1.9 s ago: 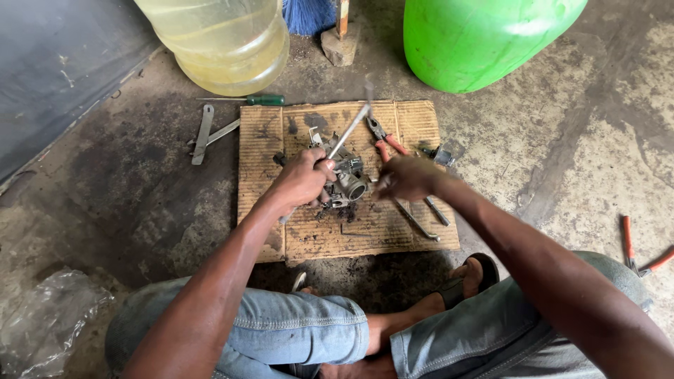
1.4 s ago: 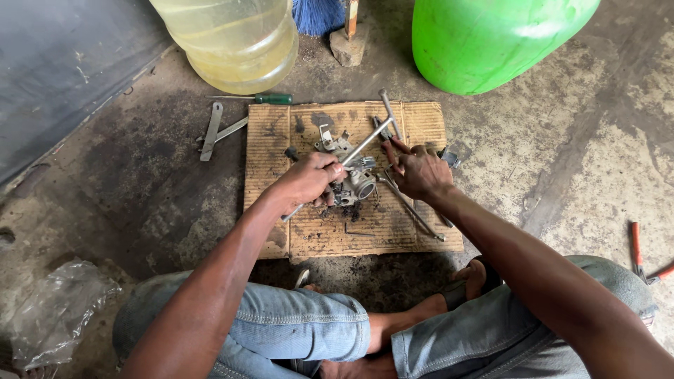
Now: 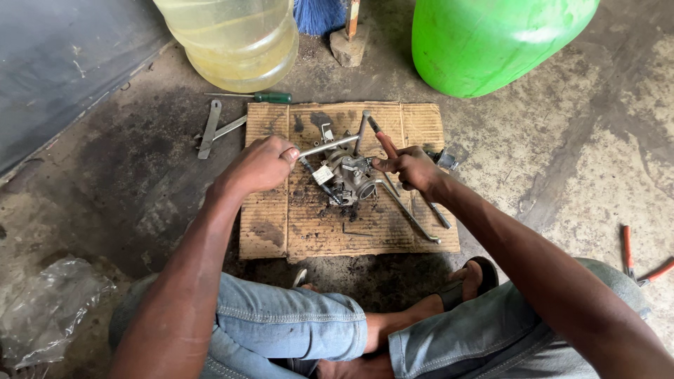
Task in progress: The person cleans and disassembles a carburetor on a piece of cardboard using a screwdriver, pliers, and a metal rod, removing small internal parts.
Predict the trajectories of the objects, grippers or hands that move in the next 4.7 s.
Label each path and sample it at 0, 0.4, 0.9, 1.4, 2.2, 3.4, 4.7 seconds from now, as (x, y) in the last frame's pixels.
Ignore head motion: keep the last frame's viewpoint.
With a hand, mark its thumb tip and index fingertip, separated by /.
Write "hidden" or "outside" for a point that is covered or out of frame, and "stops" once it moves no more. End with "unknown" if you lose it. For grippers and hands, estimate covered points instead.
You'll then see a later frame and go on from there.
metal T-handle wrench: (316, 149) (317, 147) (317, 146) (321, 148) (322, 148) (304, 143) (297, 151)
red-handled combination pliers: (385, 143) (389, 142) (390, 140) (399, 113) (406, 44) (400, 132) (400, 136)
left hand: (291, 154)/(286, 174) (293, 150)/(286, 174) (292, 153)/(287, 173) (293, 154)/(289, 169) (290, 161)/(292, 169) (278, 148)/(273, 173) (270, 161)/(265, 184)
right hand: (376, 160)/(379, 159) (378, 161)/(382, 163) (379, 164)/(382, 165) (402, 159)/(411, 101) (428, 104)/(422, 24) (396, 163)/(412, 135) (410, 166)/(402, 142)

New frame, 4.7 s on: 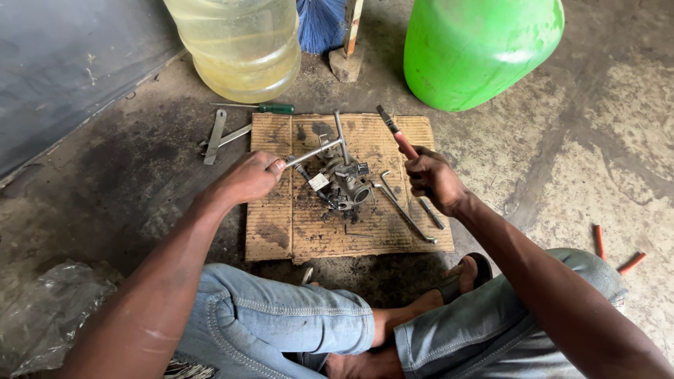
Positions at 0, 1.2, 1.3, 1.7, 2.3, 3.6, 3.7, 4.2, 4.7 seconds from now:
metal T-handle wrench: (305, 156) (317, 163) (314, 160) (318, 163) (315, 162) (311, 175) (313, 173) (319, 174) (324, 186)
red-handled combination pliers: (402, 141) (385, 69) (382, 102) (409, 23) (392, 168) (391, 145) (377, 131) (368, 60) (394, 109)
left hand: (280, 164)/(275, 186) (293, 172)/(283, 191) (291, 171)/(283, 190) (292, 174)/(285, 193) (289, 174)/(284, 183) (283, 182)/(273, 198) (284, 183)/(279, 196) (289, 183)/(284, 196) (297, 186)/(295, 191)
right hand: (411, 168)/(400, 149) (386, 85)/(385, 63) (385, 108)/(370, 95) (404, 75)/(404, 21) (388, 173)/(391, 152) (391, 153)/(391, 131) (382, 146)/(376, 112) (380, 96)/(376, 52) (413, 133)/(400, 111)

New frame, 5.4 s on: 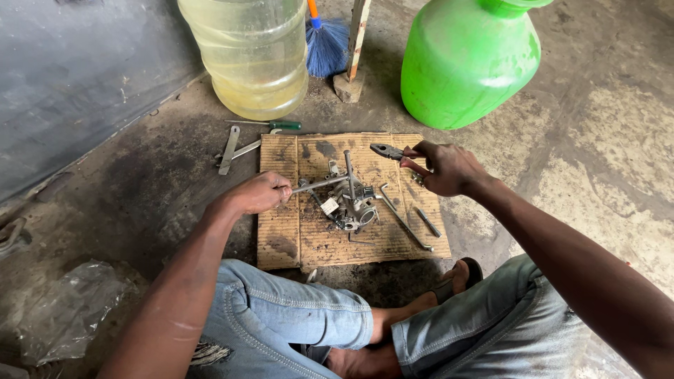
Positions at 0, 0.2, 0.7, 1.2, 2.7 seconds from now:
metal T-handle wrench: (317, 184) (318, 187) (318, 189) (320, 191) (375, 169)
red-handled combination pliers: (404, 158) (405, 159) (400, 160) (357, 77) (402, 184)
left hand: (289, 191)/(286, 203) (291, 192)/(287, 205) (290, 195)/(287, 207) (291, 200)/(293, 201) (303, 148)/(306, 146)
right hand: (405, 163)/(408, 157) (405, 164)/(409, 159) (399, 166)/(404, 160) (379, 115)/(379, 96) (396, 187)/(404, 188)

